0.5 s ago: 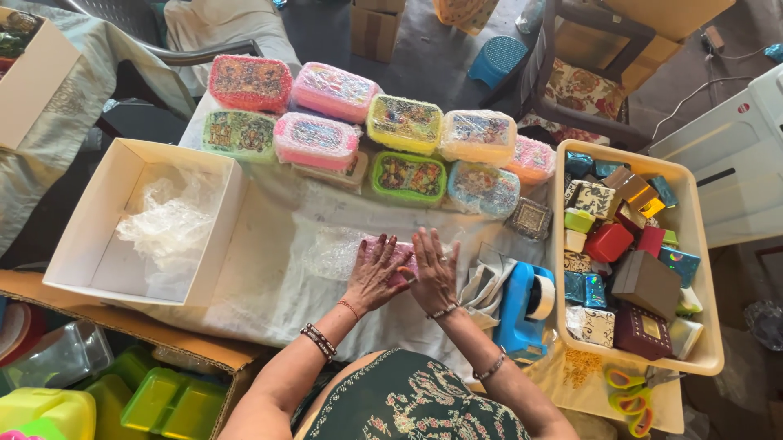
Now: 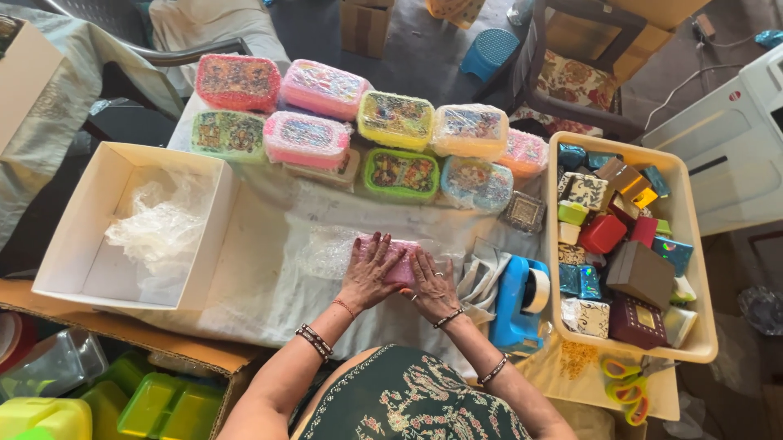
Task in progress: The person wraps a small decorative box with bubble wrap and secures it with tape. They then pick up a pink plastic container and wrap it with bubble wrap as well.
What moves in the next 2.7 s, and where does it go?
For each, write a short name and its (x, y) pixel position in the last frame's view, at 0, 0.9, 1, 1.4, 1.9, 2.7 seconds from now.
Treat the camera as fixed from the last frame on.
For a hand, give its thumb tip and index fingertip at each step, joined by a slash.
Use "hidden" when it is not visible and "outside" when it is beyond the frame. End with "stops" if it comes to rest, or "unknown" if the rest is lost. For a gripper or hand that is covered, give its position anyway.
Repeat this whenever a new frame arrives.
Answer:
left hand: (404, 289)/(403, 247) (399, 289)/(391, 244) (397, 289)/(390, 247) (389, 283)/(387, 252) stops
right hand: (401, 292)/(414, 252) (402, 288)/(403, 256) (402, 288)/(403, 256) (401, 284)/(405, 258) (531, 310)/(536, 305) (512, 333)/(544, 327)

